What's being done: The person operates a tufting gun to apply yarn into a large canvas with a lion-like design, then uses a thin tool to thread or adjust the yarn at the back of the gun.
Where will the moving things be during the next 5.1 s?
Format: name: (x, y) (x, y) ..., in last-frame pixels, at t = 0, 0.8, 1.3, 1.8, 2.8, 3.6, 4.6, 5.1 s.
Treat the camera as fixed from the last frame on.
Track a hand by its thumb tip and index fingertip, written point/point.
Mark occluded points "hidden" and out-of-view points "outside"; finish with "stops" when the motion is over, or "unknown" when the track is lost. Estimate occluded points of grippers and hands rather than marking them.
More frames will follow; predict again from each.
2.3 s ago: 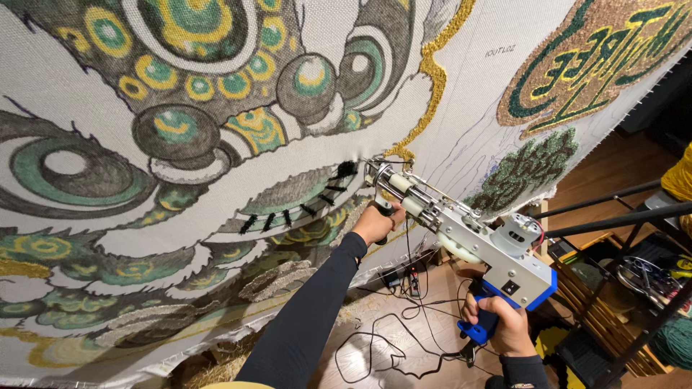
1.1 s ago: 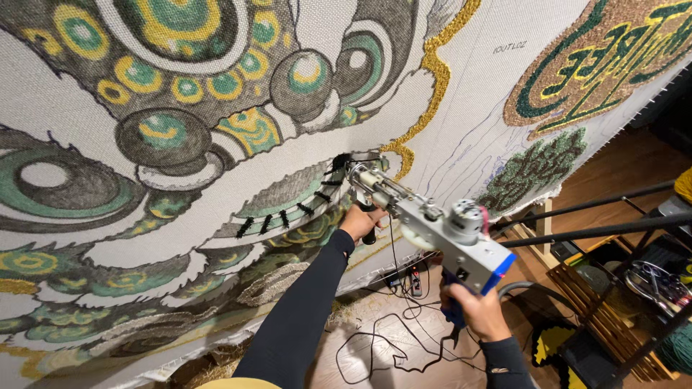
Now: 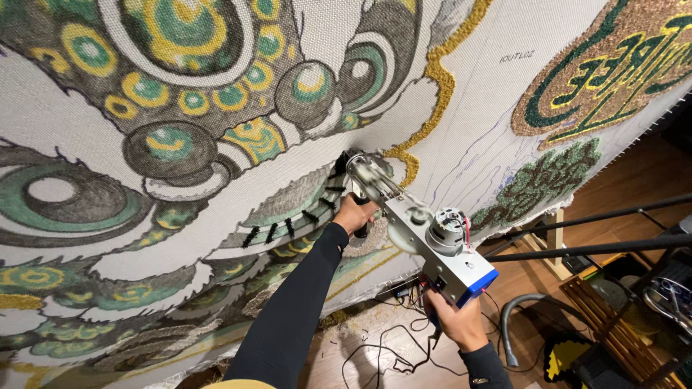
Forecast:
white and blue tufting gun: (424, 231) (489, 260) (474, 262) (461, 252) (419, 234) (461, 236) (469, 253) (465, 246)
left hand: (377, 203)/(373, 210) (415, 231)/(412, 235) (407, 240)/(405, 241) (403, 237)/(397, 240) (378, 207)/(374, 210) (399, 217)/(395, 218) (409, 238)/(404, 238) (403, 232)/(400, 230)
right hand: (431, 294)/(437, 292) (501, 329)/(494, 317) (491, 330)/(486, 319) (483, 318)/(475, 309) (432, 300)/(438, 298) (481, 300)/(473, 292) (491, 319)/(486, 311) (484, 311)/(478, 302)

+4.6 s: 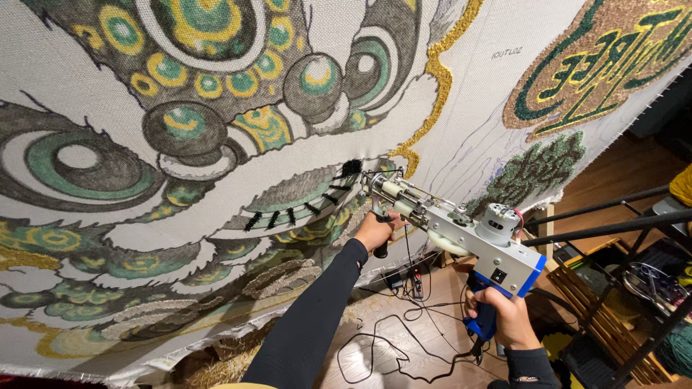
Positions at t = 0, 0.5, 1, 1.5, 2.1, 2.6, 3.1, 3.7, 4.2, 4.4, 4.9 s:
white and blue tufting gun: (463, 234) (458, 228) (480, 238) (495, 242) (363, 262) (384, 279) (384, 279) (402, 257) (444, 234) stops
black yarn strand: (409, 251) (409, 251) (409, 251) (430, 256) (471, 293) (510, 250) (458, 146) (383, 259) stops
left hand: (405, 222)/(401, 224) (400, 217)/(398, 216) (413, 224)/(413, 225) (427, 213)/(424, 214) (326, 232)/(326, 225) (367, 226)/(372, 223) (362, 230)/(369, 227) (354, 234)/(353, 237) (375, 225)/(369, 218) stops
right hand: (482, 294)/(477, 287) (476, 286)/(470, 278) (518, 296)/(499, 275) (433, 281)/(426, 268) (568, 356)/(573, 373) (660, 179)/(656, 171) (552, 58)/(555, 65) (497, 294)/(468, 252) (504, 315)/(498, 267) (485, 307)/(483, 274) (475, 298)/(475, 297)

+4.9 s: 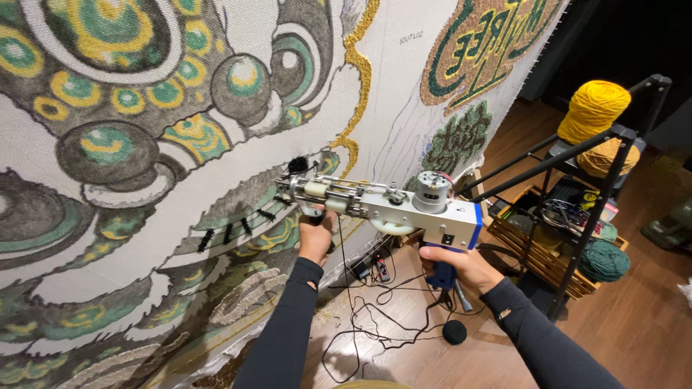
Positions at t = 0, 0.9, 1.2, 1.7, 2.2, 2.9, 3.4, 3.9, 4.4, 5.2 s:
white and blue tufting gun: (394, 210) (404, 215) (400, 212) (403, 213) (407, 214) (403, 212) (376, 203) (359, 206) (362, 200) (401, 208)
left hand: (334, 212)/(327, 211) (353, 207)/(351, 207) (346, 210)/(347, 209) (348, 207)/(348, 209) (348, 208)/(348, 208) (346, 208)/(348, 207) (333, 197)/(331, 197) (315, 198)/(316, 198) (321, 185)/(317, 193) (347, 199)/(348, 201)
right hand: (427, 253)/(427, 253) (422, 255)/(421, 258) (419, 253)/(419, 256) (422, 255)/(418, 253) (423, 255)/(418, 253) (420, 252)/(411, 250) (394, 245)/(396, 243) (370, 246)/(374, 239) (370, 243)/(373, 238) (415, 245)/(416, 250)

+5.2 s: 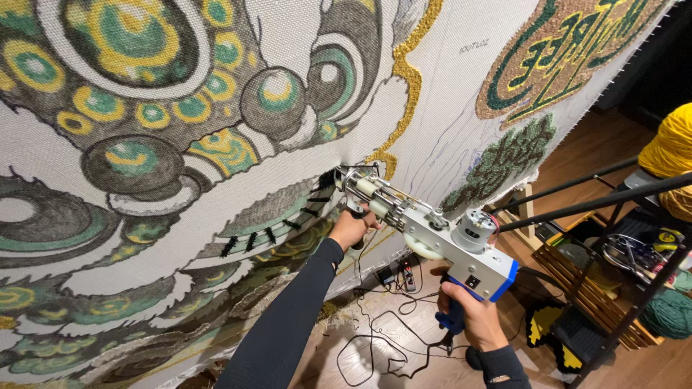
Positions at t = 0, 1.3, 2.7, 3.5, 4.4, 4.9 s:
white and blue tufting gun: (435, 234) (432, 241) (391, 222) (442, 241) (430, 247) (428, 243)
left hand: (376, 214)/(377, 216) (377, 229)/(373, 234) (349, 198)/(345, 202) (382, 217)/(382, 224) (375, 232)/(371, 234) (375, 230)/(369, 230)
right hand: (447, 284)/(448, 289) (446, 291)/(442, 289) (395, 276)/(397, 281) (455, 294)/(452, 294) (445, 297)/(436, 291) (442, 293)/(429, 285)

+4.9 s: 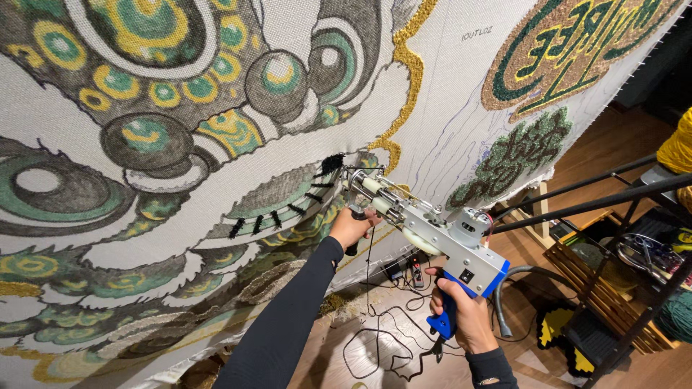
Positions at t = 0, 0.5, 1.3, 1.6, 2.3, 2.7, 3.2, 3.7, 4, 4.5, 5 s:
white and blue tufting gun: (430, 232) (437, 242) (462, 251) (496, 246) (487, 242) (457, 235) (438, 232) (437, 232) (436, 233) (424, 221) (389, 220)
left hand: (379, 219)/(374, 220) (380, 228)/(380, 230) (393, 243)/(389, 225) (357, 170)/(334, 178) (332, 154)/(316, 171) (387, 227)/(370, 209) (380, 216)/(378, 221) (382, 221)/(377, 225) (381, 221)/(374, 226) (376, 212)/(370, 213) (356, 202)/(348, 205)
right hand: (442, 281)/(430, 273) (450, 292)/(437, 284) (474, 305)/(470, 301) (505, 306)/(486, 298) (499, 299)/(494, 298) (472, 290)/(457, 282) (454, 283)/(440, 276) (452, 283)/(438, 276) (450, 281)/(436, 275) (436, 269)/(425, 264) (396, 274)/(402, 275)

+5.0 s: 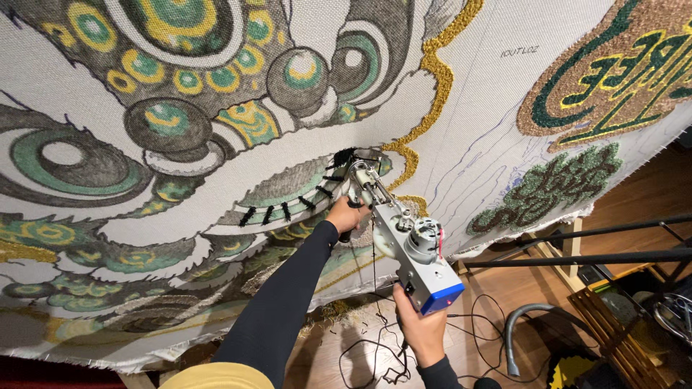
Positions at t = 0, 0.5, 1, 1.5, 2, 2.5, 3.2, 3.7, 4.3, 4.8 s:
white and blue tufting gun: (400, 232) (392, 227) (396, 225) (383, 226) (385, 225) (394, 225) (476, 248) (511, 255) (519, 270) (513, 274)
left hand: (371, 208)/(363, 210) (365, 201)/(358, 206) (365, 197)/(360, 199) (360, 202)/(353, 195) (359, 190)/(356, 192) (367, 200)/(359, 198) (414, 219)/(415, 219) (392, 199)/(371, 194) (362, 161)/(337, 167) (355, 159)/(336, 166)
right hand: (398, 289)/(404, 291) (387, 285)/(394, 278) (387, 282)/(393, 278) (379, 289)/(391, 281) (382, 290)/(394, 280) (390, 290)/(397, 286) (487, 309)/(481, 293) (519, 320)/(513, 315) (523, 332)/(518, 328) (521, 338)/(513, 325)

